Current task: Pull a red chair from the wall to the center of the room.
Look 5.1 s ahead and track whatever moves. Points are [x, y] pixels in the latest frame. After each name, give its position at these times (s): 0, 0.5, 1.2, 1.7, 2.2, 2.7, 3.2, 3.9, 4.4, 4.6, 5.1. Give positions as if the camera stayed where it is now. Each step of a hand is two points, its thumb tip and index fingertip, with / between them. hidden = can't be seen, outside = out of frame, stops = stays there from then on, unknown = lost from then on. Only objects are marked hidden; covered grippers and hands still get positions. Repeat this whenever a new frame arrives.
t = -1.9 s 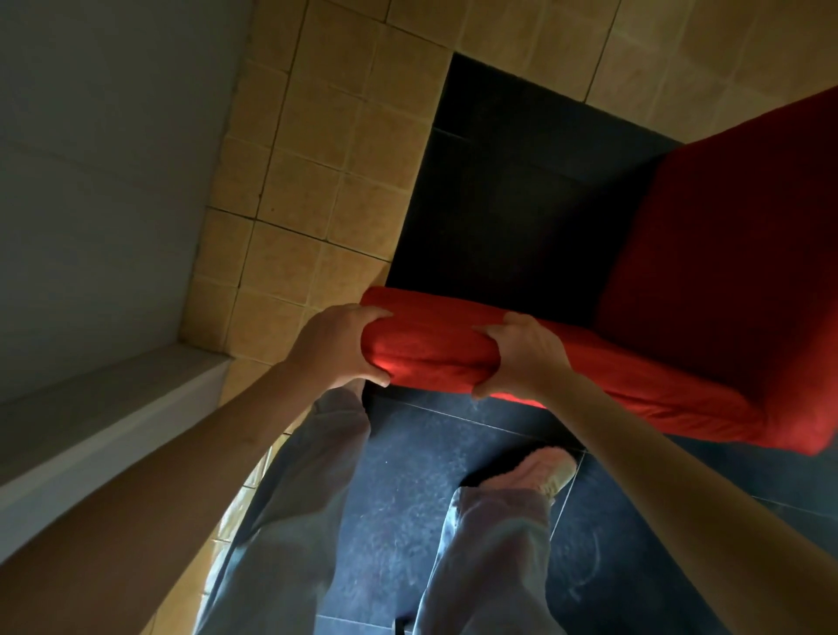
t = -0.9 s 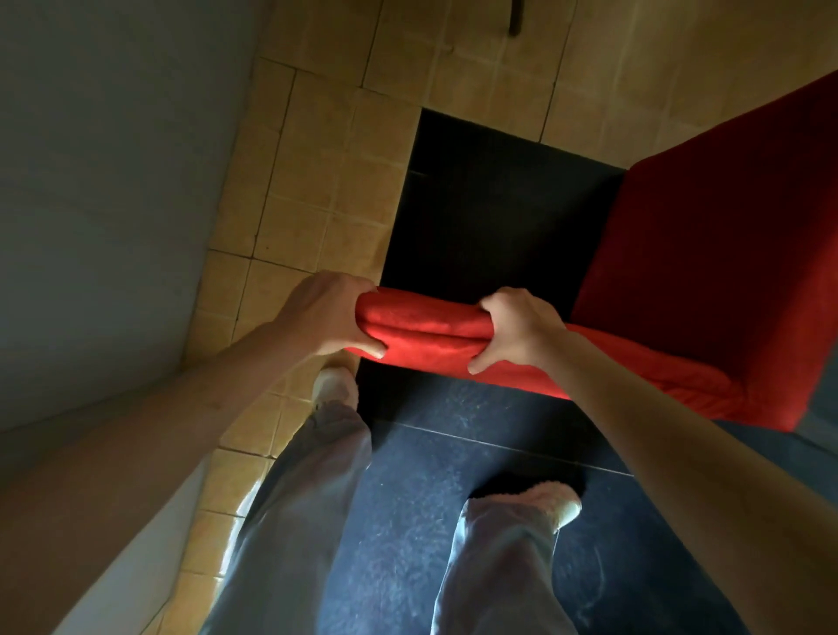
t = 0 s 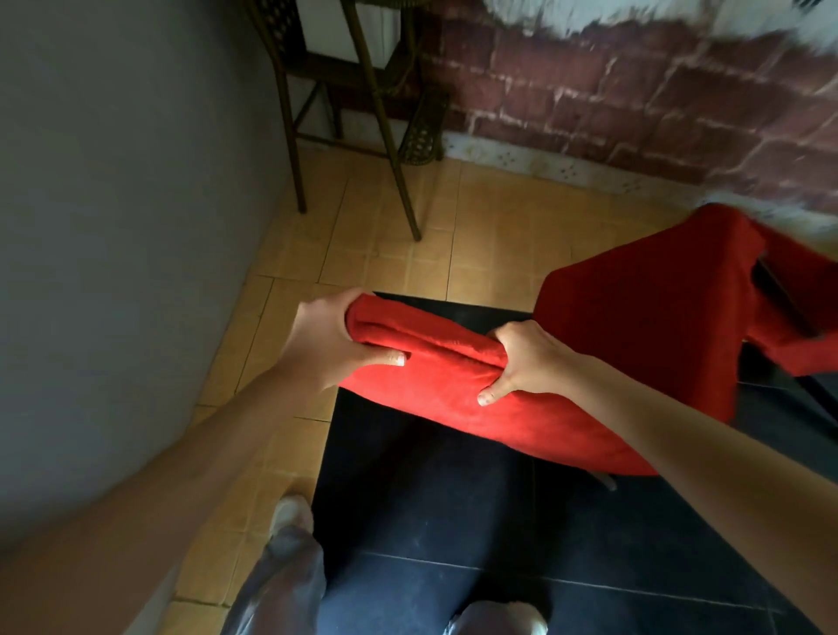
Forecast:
red fabric-covered chair: [570, 343] [793, 468] outside outside outside outside outside outside outside outside outside
left hand: [406, 370]/[391, 314] [625, 426]/[611, 355] outside outside outside outside outside outside outside outside outside
right hand: [474, 407]/[492, 367] [638, 458]/[652, 407] outside outside outside outside outside outside outside unknown

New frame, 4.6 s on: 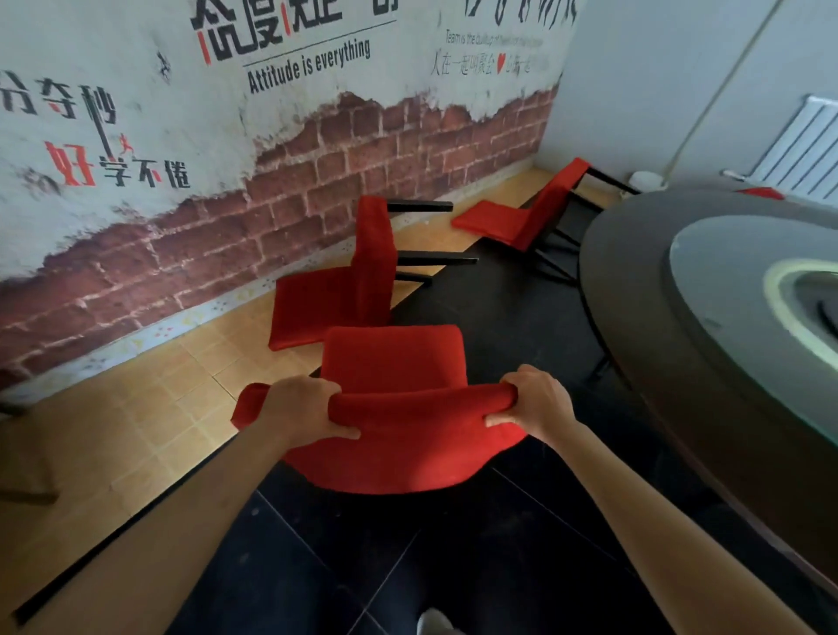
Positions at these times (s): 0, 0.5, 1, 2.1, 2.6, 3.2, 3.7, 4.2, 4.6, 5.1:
red fabric-covered chair: [395, 402] [359, 505] [342, 612] outside [422, 522] [422, 522] [422, 522] [422, 522] [422, 522] hidden
left hand: [364, 432]/[332, 411] [308, 541]/[279, 505] outside/[245, 613] outside outside/[51, 606] outside [83, 307]/[99, 293] [166, 243]/[169, 237] [235, 237]/[235, 233] [295, 286]/[286, 291]
right hand: [479, 426]/[502, 403] [454, 556]/[490, 522] outside/[483, 620] outside outside/[255, 631] [28, 481]/[101, 431] [154, 313]/[193, 301] [230, 247]/[258, 249] [284, 236]/[307, 239] [321, 292]/[339, 292]

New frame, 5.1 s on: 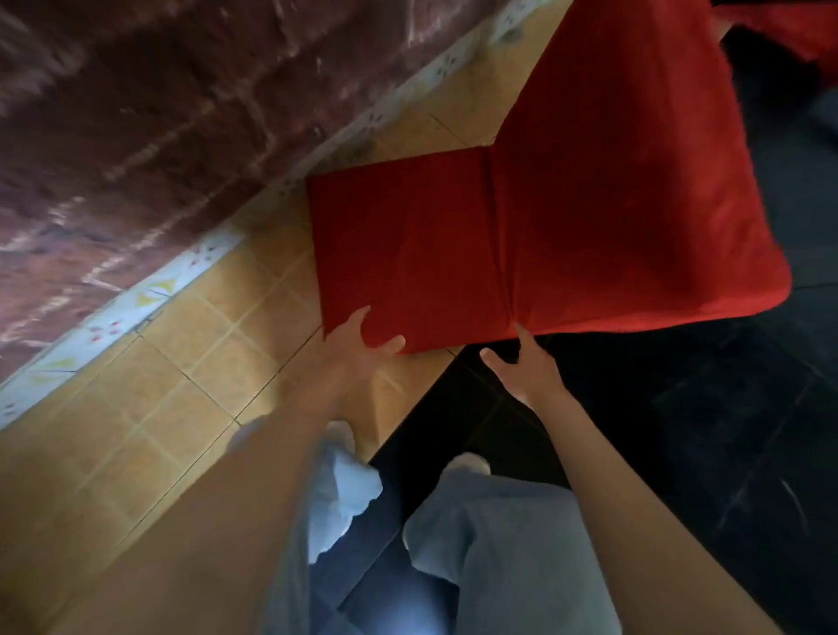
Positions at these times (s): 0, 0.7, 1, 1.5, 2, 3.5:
red fabric-covered chair: [511, 236] [511, 236] [511, 236] [499, 246] [499, 243] [484, 260]
left hand: [406, 336]/[366, 307] [413, 329]/[359, 351] [408, 317]/[364, 362] [407, 315]/[394, 334] [401, 313]/[389, 335] [399, 313]/[380, 338]
right hand: [480, 347]/[514, 321] [461, 309]/[516, 338] [459, 310]/[514, 341] [457, 314]/[507, 338] [456, 314]/[496, 332] [433, 311]/[429, 314]

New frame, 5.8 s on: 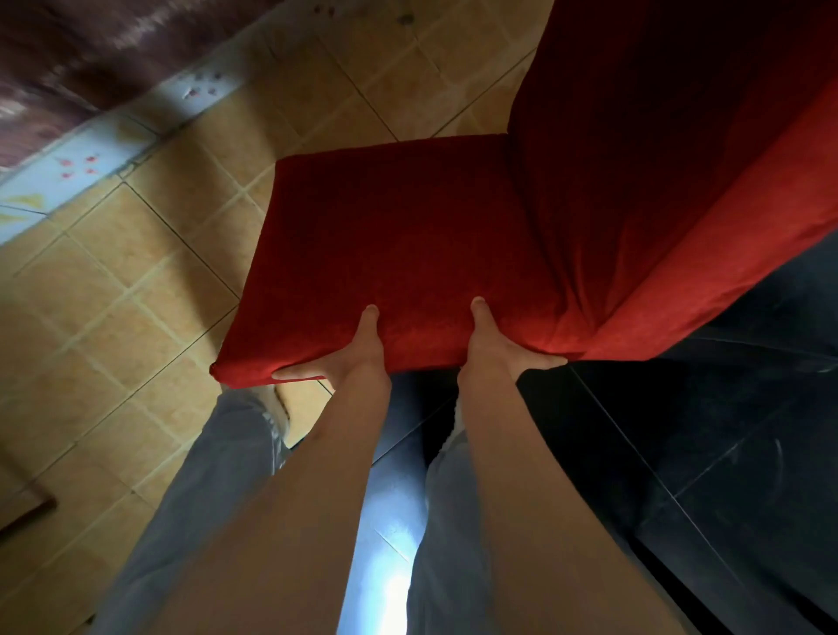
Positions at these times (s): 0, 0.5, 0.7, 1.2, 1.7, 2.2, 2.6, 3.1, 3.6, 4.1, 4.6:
red fabric-covered chair: [550, 236] [533, 229] [537, 217] [547, 181] [550, 140] [518, 165] [456, 132] [454, 130] [431, 121] [420, 136] [412, 142]
right hand: [484, 299]/[555, 359] [457, 287]/[493, 331] unknown

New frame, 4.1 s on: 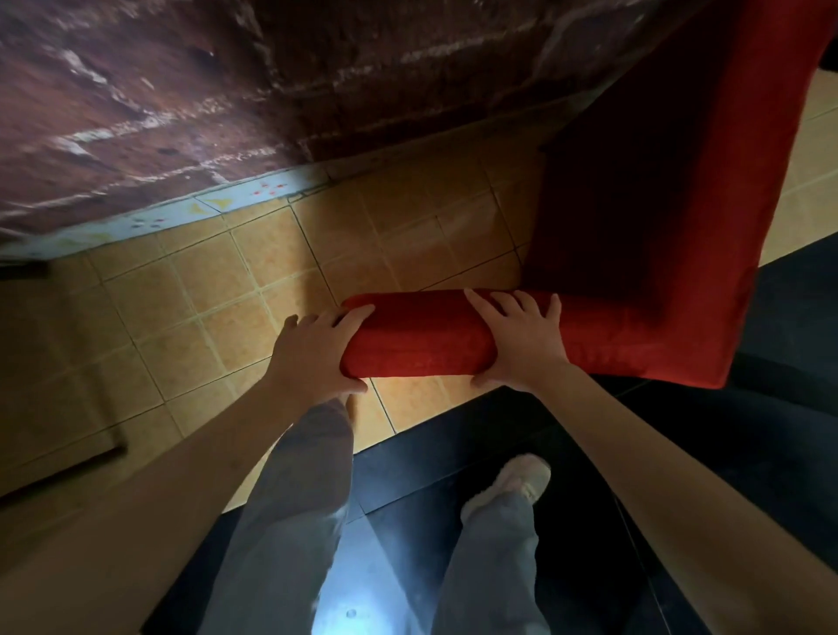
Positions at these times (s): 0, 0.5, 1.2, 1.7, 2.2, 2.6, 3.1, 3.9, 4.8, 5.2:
red fabric-covered chair: [602, 288] [596, 290] [597, 293] [597, 290] [599, 294] [599, 295] [618, 289] [677, 266] outside outside
left hand: [370, 388]/[367, 304] [370, 388]/[366, 306] [375, 386]/[368, 306] [372, 387]/[368, 306] [373, 386]/[366, 301] [371, 380]/[363, 299] [380, 375]/[370, 301] [390, 340]/[388, 278] [620, 484]/[600, 397] [821, 606]/[778, 503]
right hand: [466, 383]/[468, 284] [463, 381]/[467, 284] [463, 383]/[463, 283] [463, 375]/[464, 290] [462, 375]/[463, 292] [466, 372]/[462, 293] [469, 371]/[479, 309] [508, 346]/[524, 282] [728, 448]/[721, 345] outside

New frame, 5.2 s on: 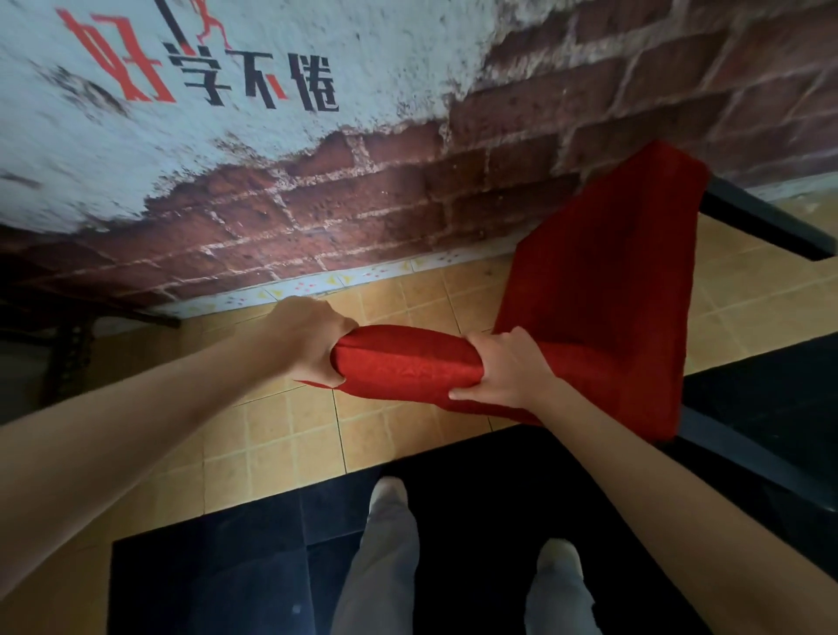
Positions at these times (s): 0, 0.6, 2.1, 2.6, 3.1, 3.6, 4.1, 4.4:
red fabric-covered chair: [563, 340] [686, 378] outside outside outside outside outside outside
left hand: [345, 373]/[352, 341] [445, 416]/[439, 380] outside outside outside outside outside outside
right hand: [445, 391]/[464, 348] [548, 425]/[562, 363] outside outside outside outside outside outside

